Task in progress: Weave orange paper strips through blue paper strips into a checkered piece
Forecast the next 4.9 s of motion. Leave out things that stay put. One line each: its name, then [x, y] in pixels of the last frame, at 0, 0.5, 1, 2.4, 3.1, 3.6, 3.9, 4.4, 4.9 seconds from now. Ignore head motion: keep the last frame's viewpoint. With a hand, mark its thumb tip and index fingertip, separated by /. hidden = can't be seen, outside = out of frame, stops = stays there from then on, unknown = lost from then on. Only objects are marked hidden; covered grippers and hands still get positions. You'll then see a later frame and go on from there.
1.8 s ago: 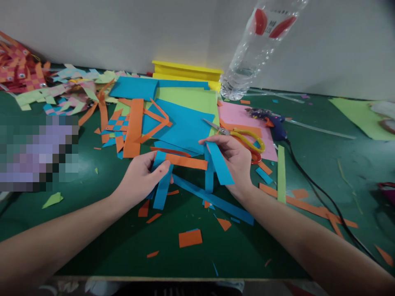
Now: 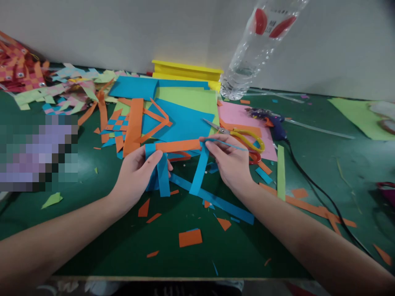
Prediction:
blue and orange woven paper piece: [162, 160] [163, 160] [164, 165] [169, 176] [168, 176] [169, 180] [172, 182] [173, 182] [176, 188]
folded blue paper strip: [203, 160] [201, 160] [198, 167] [185, 175] [180, 183] [178, 190] [180, 195] [182, 191] [185, 195]
left hand: [162, 152]/[164, 161] [163, 152]/[164, 163] [166, 155]/[165, 167] [175, 164]/[172, 172] [175, 163]/[175, 169] [176, 167]/[174, 174] [175, 164]/[168, 177] [180, 170]/[176, 177] [178, 168]/[167, 184]
right hand: [206, 143]/[207, 139] [205, 143]/[207, 141] [204, 144]/[205, 142] [191, 158]/[191, 155] [195, 159]/[187, 151] [184, 169]/[187, 169] [185, 171]/[189, 170] [187, 168]/[189, 166] [187, 171]/[181, 165]

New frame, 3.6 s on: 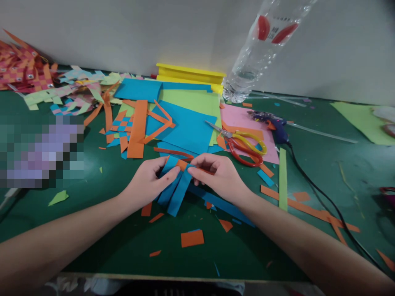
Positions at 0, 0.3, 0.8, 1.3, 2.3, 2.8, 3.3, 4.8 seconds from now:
blue and orange woven paper piece: [173, 181] [175, 182] [176, 183] [179, 188] stops
folded blue paper strip: [181, 191] [184, 196] [185, 191] [188, 196] [189, 195] [189, 197] [190, 197] [189, 194]
left hand: [180, 168]/[177, 175] [179, 165]/[171, 178] [183, 171]/[179, 178] [182, 169]/[170, 185] [179, 167]/[183, 164] [182, 171]/[184, 168] [182, 171]/[184, 165] [184, 173]/[181, 168]
right hand: [188, 170]/[191, 171] [188, 172]/[193, 171] [190, 169]/[192, 167] [190, 172]/[184, 166] [188, 172]/[186, 163] [187, 174]/[186, 167] [186, 174]/[186, 166] [193, 168]/[193, 168]

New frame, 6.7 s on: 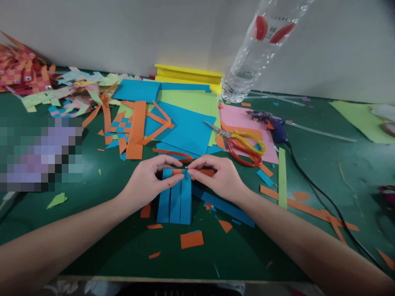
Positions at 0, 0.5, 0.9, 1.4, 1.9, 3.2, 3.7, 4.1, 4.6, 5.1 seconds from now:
blue and orange woven paper piece: [176, 193] [177, 196] [177, 195] [177, 191] [178, 194] [180, 193] [180, 194] [180, 197] stops
folded blue paper strip: [186, 197] [186, 199] [186, 197] [187, 194] [188, 199] [189, 199] [189, 201] [190, 205] [190, 204] [193, 207]
left hand: [182, 174]/[180, 169] [184, 176]/[184, 170] [183, 175]/[182, 171] [182, 172]/[180, 168] [182, 176]/[182, 165] [181, 173]/[184, 166] [179, 173]/[184, 167] [181, 177]/[186, 168] [180, 177]/[187, 166] [183, 179]/[188, 163]
right hand: [189, 173]/[188, 172] [191, 172]/[191, 172] [198, 162]/[195, 164] [191, 168]/[191, 173] [189, 171]/[187, 168] [189, 170]/[189, 173] stops

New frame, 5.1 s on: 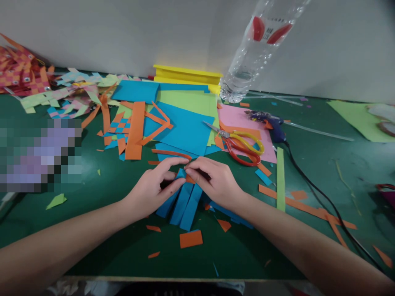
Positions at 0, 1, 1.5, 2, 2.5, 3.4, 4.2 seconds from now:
blue and orange woven paper piece: [182, 198] [178, 202] [186, 190] [185, 190] [185, 188] stops
folded blue paper strip: [191, 206] [186, 211] [195, 199] [194, 200] [194, 198] stops
folded orange paper strip: [172, 153] [172, 153] [177, 155] [175, 152] [174, 152] [173, 163] [166, 167]
left hand: [181, 179]/[186, 163] [189, 189]/[188, 161] [173, 164]/[176, 159] [172, 161]/[176, 161] [163, 154]/[169, 148] [177, 172]/[181, 153] [171, 163]/[172, 152]
right hand: [188, 171]/[186, 174] [182, 177]/[182, 180] [191, 169]/[191, 173] [190, 170]/[191, 173] [192, 167]/[192, 171] stops

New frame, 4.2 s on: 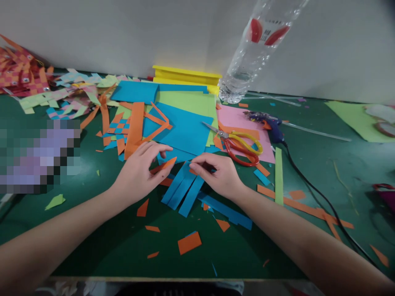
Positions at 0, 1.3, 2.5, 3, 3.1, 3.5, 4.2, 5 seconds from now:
blue and orange woven paper piece: [185, 186] [188, 193] [218, 185] [189, 195] [190, 199] [190, 197] [191, 199] [190, 201]
folded blue paper strip: [191, 196] [195, 198] [235, 190] [200, 200] [201, 204] [200, 201] [201, 204] [201, 205]
folded orange paper strip: [165, 167] [162, 178] [163, 175] [161, 180] [160, 178] [159, 177] [191, 186] [200, 195]
left hand: [169, 164]/[171, 152] [177, 176]/[182, 181] [172, 166]/[173, 180] [177, 177]/[180, 189] [177, 176]/[179, 188] [176, 175]/[180, 186] [185, 197]/[185, 185] [183, 195]/[186, 188]
right hand: [190, 166]/[190, 170] [188, 167]/[187, 171] [205, 151]/[203, 158] [187, 173]/[185, 175] stops

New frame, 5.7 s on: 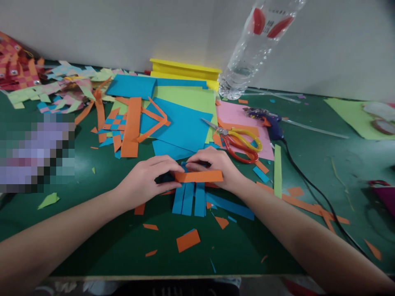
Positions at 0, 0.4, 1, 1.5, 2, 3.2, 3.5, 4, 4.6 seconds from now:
folded orange paper strip: [198, 177] [200, 182] [200, 183] [201, 182] [200, 177] [195, 170] [192, 167] [195, 175] [200, 186]
left hand: [182, 183]/[182, 175] [184, 186]/[183, 178] [185, 190]/[184, 179] [180, 179]/[182, 179] stops
right hand: [186, 166]/[186, 170] [184, 170]/[185, 172] [182, 168]/[183, 167] [186, 170]/[186, 171] [188, 182]/[187, 180] [185, 203]/[188, 182] [187, 192]/[185, 182] [190, 176]/[180, 170] [189, 163]/[180, 164]

